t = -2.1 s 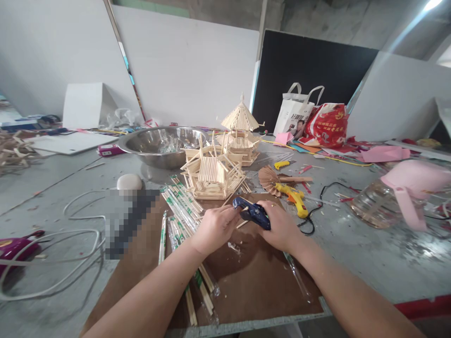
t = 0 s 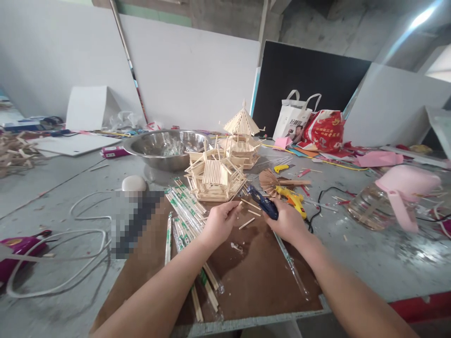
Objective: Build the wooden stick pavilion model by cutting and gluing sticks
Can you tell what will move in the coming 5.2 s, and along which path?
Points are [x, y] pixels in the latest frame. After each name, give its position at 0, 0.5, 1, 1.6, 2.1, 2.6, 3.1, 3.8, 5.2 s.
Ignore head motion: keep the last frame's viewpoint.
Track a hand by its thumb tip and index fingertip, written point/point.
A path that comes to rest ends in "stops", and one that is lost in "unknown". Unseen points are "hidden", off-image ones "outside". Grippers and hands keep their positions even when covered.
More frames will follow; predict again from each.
blue cutting pliers: [265, 204] [256, 214] [262, 222] stops
yellow hot glue gun: [293, 198] [293, 198] [293, 198] [290, 199] [292, 191] [280, 160] [243, 152] [238, 155] [241, 160]
short wooden stick piece: [238, 206] [232, 198] [233, 185] [232, 182] [231, 184] [231, 183] [231, 183] [230, 184] [231, 188]
left hand: [241, 209]/[244, 213] [236, 202]/[236, 212] [236, 190]/[239, 197] [229, 187]/[234, 192] [229, 189]/[232, 193] [228, 188]/[232, 193] [228, 190]/[232, 194] [227, 190]/[233, 194] [232, 195]/[237, 200]
right hand: [266, 213]/[267, 203] [256, 224]/[263, 207] [275, 201]/[279, 195] [292, 205]/[300, 203] [299, 201]/[300, 200] [285, 174]/[282, 173] [254, 171]/[263, 181] [251, 174]/[258, 179] [254, 181]/[254, 181]

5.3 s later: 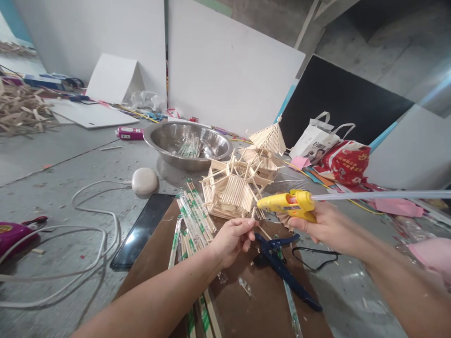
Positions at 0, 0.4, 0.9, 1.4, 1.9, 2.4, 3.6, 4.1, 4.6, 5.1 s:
yellow hot glue gun: [292, 204] [289, 205] [289, 203] [293, 199] [294, 199] [294, 198] [295, 197] [300, 198] [296, 199] [292, 197]
left hand: [254, 221]/[258, 227] [254, 220]/[258, 225] [254, 220]/[257, 225] [254, 216]/[256, 221] [253, 214]/[256, 219] [252, 212]/[256, 219] stops
right hand: [291, 221]/[284, 215] [288, 221]/[283, 216] [288, 219]/[281, 211] [289, 213]/[286, 211] [290, 212]/[288, 213] [290, 212]/[287, 209] [292, 211]/[291, 213] [297, 212]/[303, 223] [292, 214]/[299, 223] [288, 211]/[287, 211]

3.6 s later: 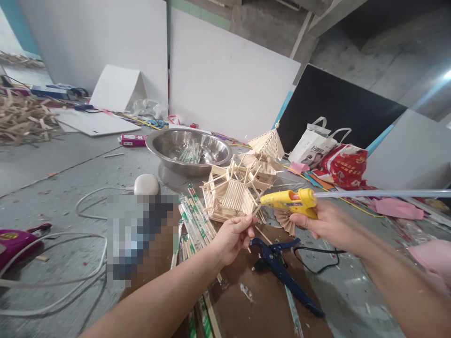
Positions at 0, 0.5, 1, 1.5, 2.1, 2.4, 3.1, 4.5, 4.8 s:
yellow hot glue gun: [294, 201] [299, 202] [295, 203] [291, 201] [292, 200] [293, 200] [303, 205] [329, 232] [322, 236]
short wooden stick piece: [256, 211] [256, 212] [255, 212] [255, 211] [255, 211] [255, 211] [255, 212] [258, 220] [253, 221]
left hand: [251, 217]/[256, 223] [251, 217]/[255, 223] [252, 217]/[253, 224] [252, 217]/[253, 224] [252, 217]/[253, 224] [252, 217]/[252, 223] [250, 217]/[253, 223] [259, 224]/[256, 238] [255, 222]/[250, 235]
right hand: [291, 215]/[290, 217] [296, 216]/[303, 226] [291, 218]/[298, 226] [287, 215]/[286, 215] [288, 214]/[288, 213] [290, 215]/[289, 216] [298, 220]/[304, 230] [327, 232]/[313, 237] [320, 236]/[312, 240]

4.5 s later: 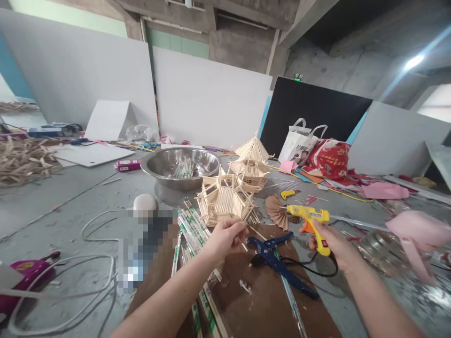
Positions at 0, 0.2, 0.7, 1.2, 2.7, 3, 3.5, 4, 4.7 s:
yellow hot glue gun: [313, 221] [311, 226] [313, 231] [314, 230] [305, 233] stops
short wooden stick piece: [247, 219] [242, 221] [213, 199] [207, 199] hidden hidden hidden hidden hidden
left hand: [247, 222]/[247, 235] [243, 221]/[241, 233] [212, 208]/[209, 206] [206, 205]/[204, 206] [244, 218]/[244, 201] [244, 217]/[245, 202] [244, 216]/[244, 205] [245, 217]/[244, 205] [243, 221]/[245, 201]
right hand: [310, 221]/[302, 228] [308, 226]/[302, 231] [310, 229]/[303, 232] [310, 229]/[302, 231] [307, 234]/[299, 237] stops

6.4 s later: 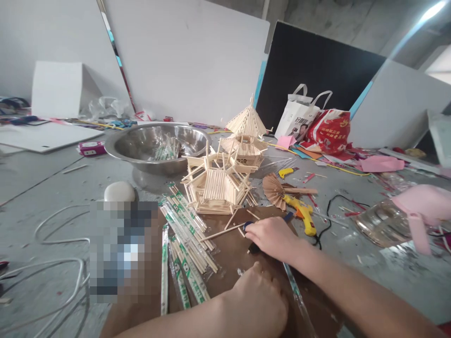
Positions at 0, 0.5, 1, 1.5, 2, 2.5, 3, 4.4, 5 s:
short wooden stick piece: [241, 232] [242, 223] [244, 213] [234, 190] [232, 189] [233, 189] [233, 188] [233, 190] [244, 208]
left hand: [281, 313]/[276, 300] [282, 312]/[279, 304] [290, 287]/[284, 299] [242, 210]/[245, 214] [237, 209]/[243, 212] [237, 209]/[242, 212] [237, 207]/[242, 212] [235, 208]/[240, 212] [244, 209]/[244, 218]
right hand: [250, 233]/[252, 236] [244, 233]/[239, 234] [246, 215]/[246, 219] [237, 195]/[239, 197] [236, 196]/[239, 199] [234, 198]/[238, 200] [235, 197]/[238, 200] [234, 198]/[238, 200] [244, 203]/[247, 206]

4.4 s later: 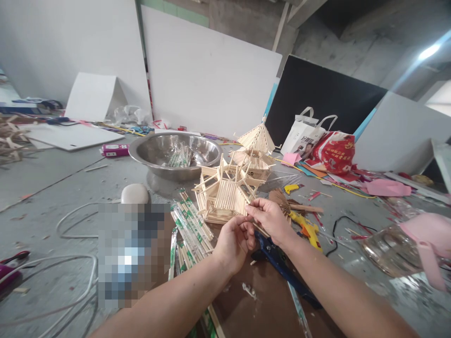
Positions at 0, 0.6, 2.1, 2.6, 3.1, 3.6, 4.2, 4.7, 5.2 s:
yellow hot glue gun: [306, 226] [306, 226] [322, 223] [316, 226] [312, 233] stops
short wooden stick piece: [246, 200] [255, 219] [287, 265] [280, 265] [280, 272] [278, 292] stops
short wooden stick piece: hidden hidden hidden hidden hidden hidden [251, 214] [274, 210] [257, 221]
left hand: [246, 218]/[250, 223] [255, 220]/[254, 229] [286, 268]/[284, 274] [277, 264]/[276, 270] [277, 269]/[272, 275] [280, 287]/[271, 289] [274, 296]/[265, 290] [269, 236]/[267, 248] [256, 221]/[257, 232]
right hand: [246, 208]/[249, 211] [255, 214]/[257, 217] [323, 234]/[324, 238] [316, 237]/[315, 240] [314, 233]/[315, 233] [258, 215]/[256, 218] [258, 215]/[255, 216] [276, 214]/[275, 216] [265, 222]/[261, 225]

